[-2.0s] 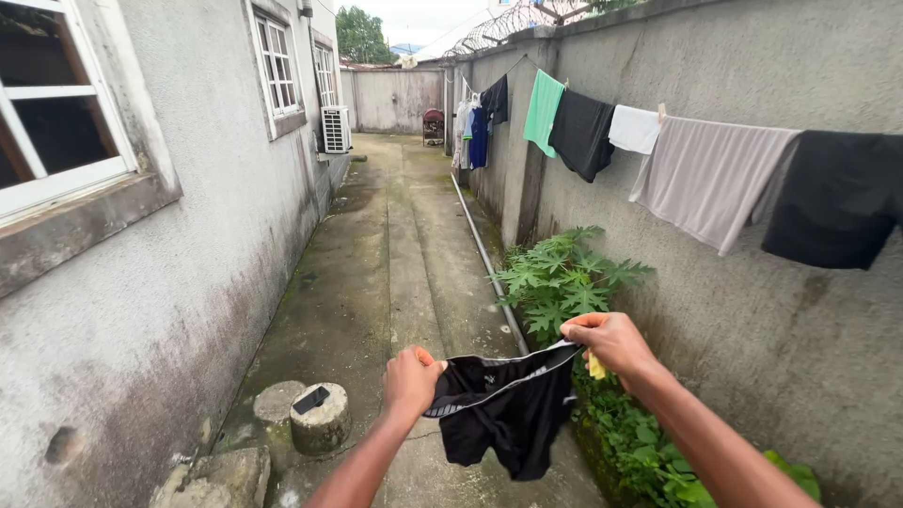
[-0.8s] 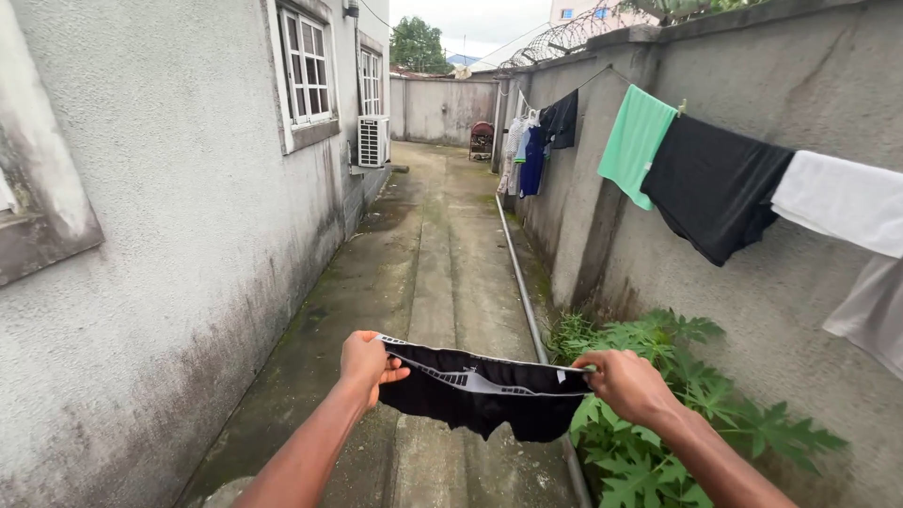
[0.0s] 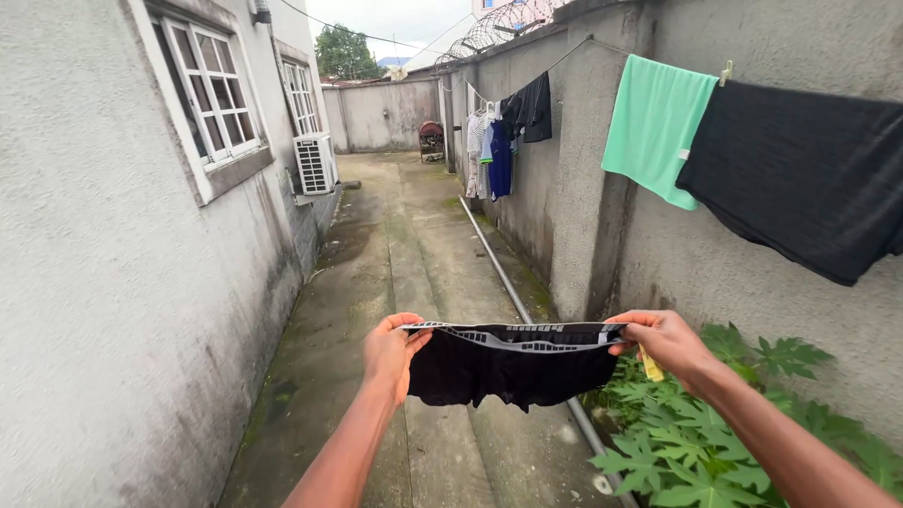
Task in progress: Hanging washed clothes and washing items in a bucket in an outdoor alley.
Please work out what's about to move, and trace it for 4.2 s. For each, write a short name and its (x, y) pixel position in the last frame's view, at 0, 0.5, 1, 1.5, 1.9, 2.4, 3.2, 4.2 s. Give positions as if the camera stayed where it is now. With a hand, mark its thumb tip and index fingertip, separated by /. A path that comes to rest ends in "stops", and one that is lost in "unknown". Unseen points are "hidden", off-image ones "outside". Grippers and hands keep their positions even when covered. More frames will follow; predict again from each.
black Puma boxer briefs: (511, 365) (427, 330) (456, 298) (457, 240) (462, 211) (430, 191) (432, 173) (441, 150)
yellow clothes peg: (650, 365) (563, 327) (501, 306) (519, 221) (511, 193) (479, 180) (473, 158) (474, 143)
left hand: (408, 330)/(415, 318) (427, 268)/(437, 261) (425, 238)/(439, 232) (419, 213)/(432, 218) (420, 176)/(438, 183) (415, 170)/(417, 168) (419, 156)/(421, 157) (425, 134)/(431, 134)
right hand: (622, 326)/(604, 328) (519, 320)/(511, 319) (468, 297)/(469, 301) (493, 209)/(496, 214) (490, 180)/(491, 185) (458, 171)/(457, 176) (464, 145)/(463, 148) (470, 128)/(469, 132)

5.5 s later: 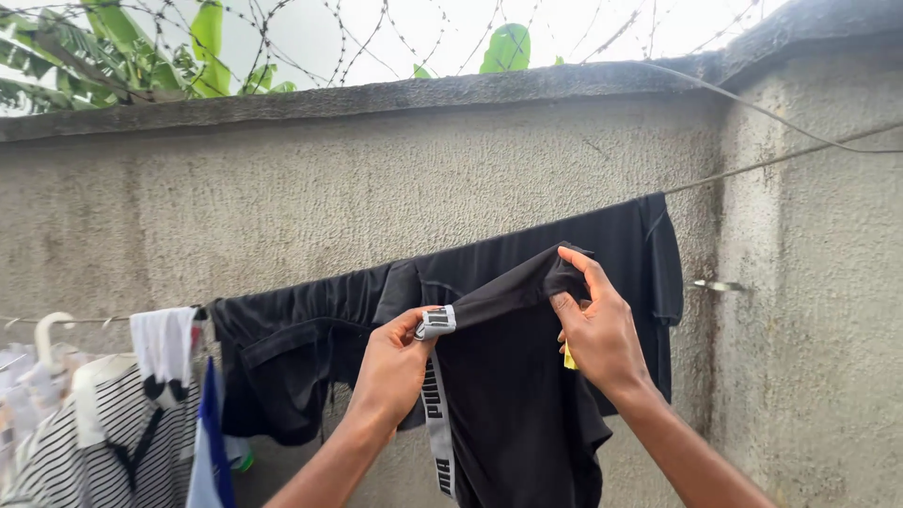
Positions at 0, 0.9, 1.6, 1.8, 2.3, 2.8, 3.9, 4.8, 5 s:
black Puma boxer briefs: (515, 388) (549, 275) (538, 270) (540, 275) (542, 267) (544, 258) (568, 154) (555, 250) (545, 257)
yellow clothes peg: (570, 357) (586, 210) (611, 253) (611, 255) (616, 235) (597, 213) (620, 152) (626, 277) (618, 308)
left hand: (438, 326)/(449, 313) (501, 204)/(480, 189) (497, 257)/(489, 273) (495, 258)/(481, 268) (490, 244)/(492, 256) (577, 224)/(538, 200) (556, 104)/(554, 96) (554, 180)/(565, 180) (537, 191)/(549, 181)
right hand: (554, 295)/(562, 252) (555, 203)/(558, 173) (593, 224)/(598, 235) (578, 223)/(589, 233) (593, 199)/(596, 212) (570, 185)/(560, 184) (592, 110)/(592, 111) (614, 227)/(599, 255) (604, 260)/(589, 275)

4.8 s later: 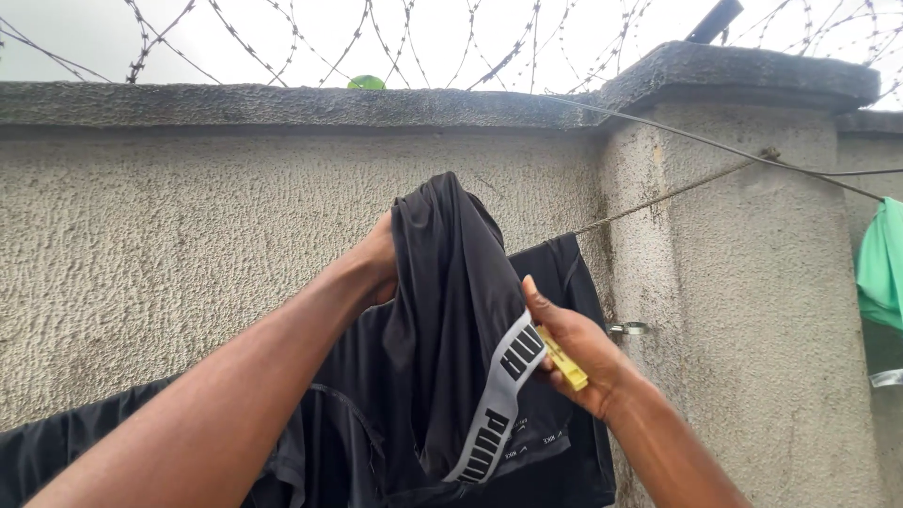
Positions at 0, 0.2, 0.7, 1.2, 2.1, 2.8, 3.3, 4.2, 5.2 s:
black Puma boxer briefs: (459, 325) (444, 337) (484, 377) (568, 400) (560, 317) (545, 320) (543, 315) (548, 315) (560, 311)
yellow clothes peg: (562, 358) (555, 407) (573, 329) (622, 313) hidden (644, 298) (635, 308) (662, 358) (643, 293)
left hand: (451, 221)/(466, 221) (429, 237)/(444, 222) (427, 294)/(456, 279) (512, 327)/(521, 353) (484, 237)/(465, 229) (502, 309)/(468, 319) (477, 294)/(472, 309) (472, 282)/(476, 300) (468, 279)/(479, 297)
right hand: (537, 286)/(521, 328) (527, 334)/(509, 358) (557, 278)/(562, 243) (617, 260)/(620, 248) (559, 209)/(569, 194) (603, 266)/(611, 276) (592, 273)/(601, 284) (627, 310)/(614, 325) (607, 250)/(600, 267)

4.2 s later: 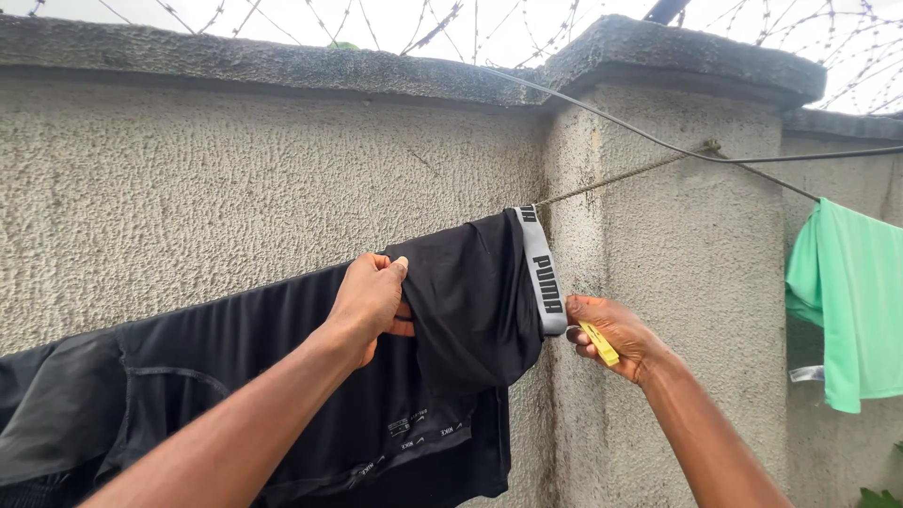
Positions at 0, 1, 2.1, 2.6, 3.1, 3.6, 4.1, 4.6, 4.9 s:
black Puma boxer briefs: (473, 299) (484, 295) (521, 281) (514, 245) (507, 276) (536, 295) stops
yellow clothes peg: (600, 344) (585, 276) (631, 233) (613, 202) (608, 242) (506, 257) (469, 235) (483, 214) (472, 221)
left hand: (400, 258)/(404, 278) (397, 254)/(411, 274) (428, 253)/(443, 285) (415, 206)/(429, 222) (432, 283)/(419, 281) (507, 268)/(514, 287) (464, 247)/(463, 253) (483, 243)/(452, 222) (464, 256)/(449, 245)
right hand: (568, 293)/(555, 308) (551, 229)/(544, 247) (595, 203)/(597, 218) (582, 174)/(587, 183) (585, 200)/(591, 210) (502, 192)/(490, 218) (486, 205)/(477, 201) (479, 188)/(479, 185) (463, 195)/(461, 193)

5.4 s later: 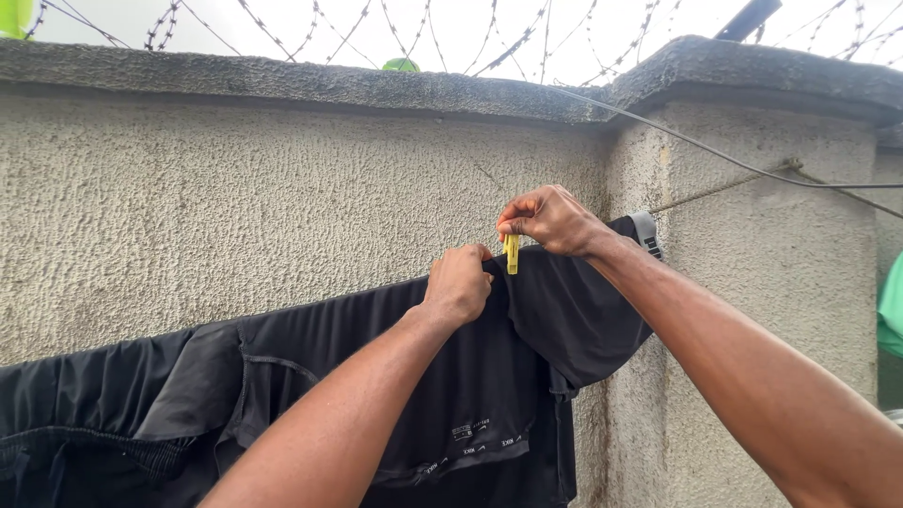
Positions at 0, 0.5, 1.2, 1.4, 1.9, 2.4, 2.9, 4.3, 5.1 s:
yellow clothes peg: (511, 253) (522, 244) (516, 226) (516, 226) hidden hidden hidden hidden hidden
white clothes peg: hidden hidden (313, 295) (145, 336) outside outside hidden (154, 359) outside
white sock with black toe: hidden hidden outside outside outside outside outside (3, 402) outside
left hand: (489, 278)/(488, 260) (502, 292)/(497, 250) (333, 326)/(327, 329) (159, 349)/(173, 373) outside outside outside (44, 343)/(61, 357) outside
right hand: (499, 229)/(498, 230) (510, 222)/(506, 204) (270, 250)/(257, 245) (90, 284)/(76, 274) outside outside outside (121, 318)/(127, 332) outside

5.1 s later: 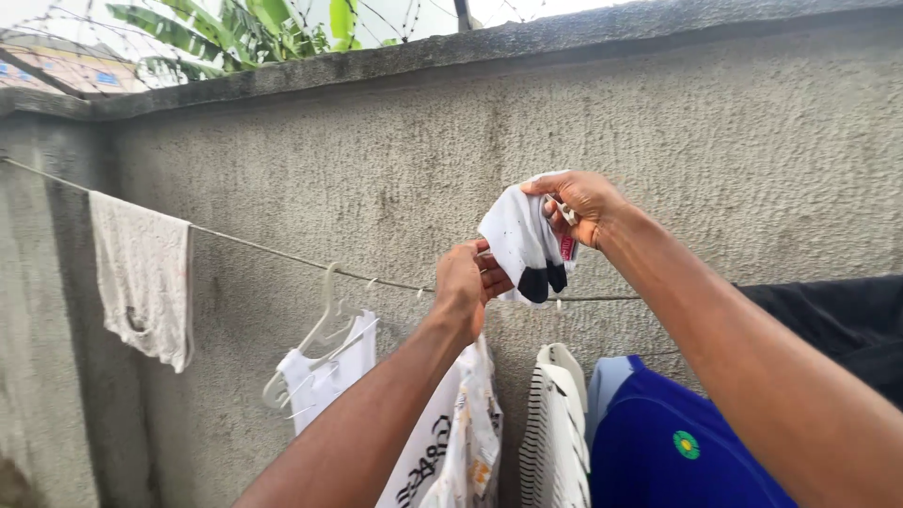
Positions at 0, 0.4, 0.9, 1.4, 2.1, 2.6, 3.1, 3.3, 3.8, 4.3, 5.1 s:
white clothes peg: (566, 213) (423, 256) (237, 311) (166, 277) (287, 237) (351, 203) (326, 214) (319, 218) hidden hidden (371, 186)
white sock with black toe: (514, 247) (342, 303) (82, 390) (35, 322) (203, 254) (275, 211) (232, 233) (226, 242) (242, 263) (277, 262) (277, 262)
white sock with black toe: (550, 240) (368, 288) (156, 354) (93, 312) (203, 242) (283, 210) (256, 220) (241, 228) (251, 243) (281, 212) (263, 192)
left hand: (478, 245)/(502, 244) (335, 288)/(357, 290) (15, 335)/(100, 311) (24, 257)/(75, 257) (221, 204)/(249, 212) (291, 166)/(308, 176) (268, 198)/(274, 205) (254, 208)/(257, 206) (259, 220)/(259, 214) (301, 201)/(312, 205) (303, 168)/(312, 174)
right hand: (525, 185)/(531, 187) (367, 234)/(373, 235) (169, 283)/(182, 297) (99, 246)/(123, 275) (252, 206)/(268, 207) (324, 175)/(339, 175) (297, 207)/(301, 210) (291, 214)/(295, 216) (304, 227)/(318, 225) (329, 166)/(347, 189) (344, 159)/(348, 170)

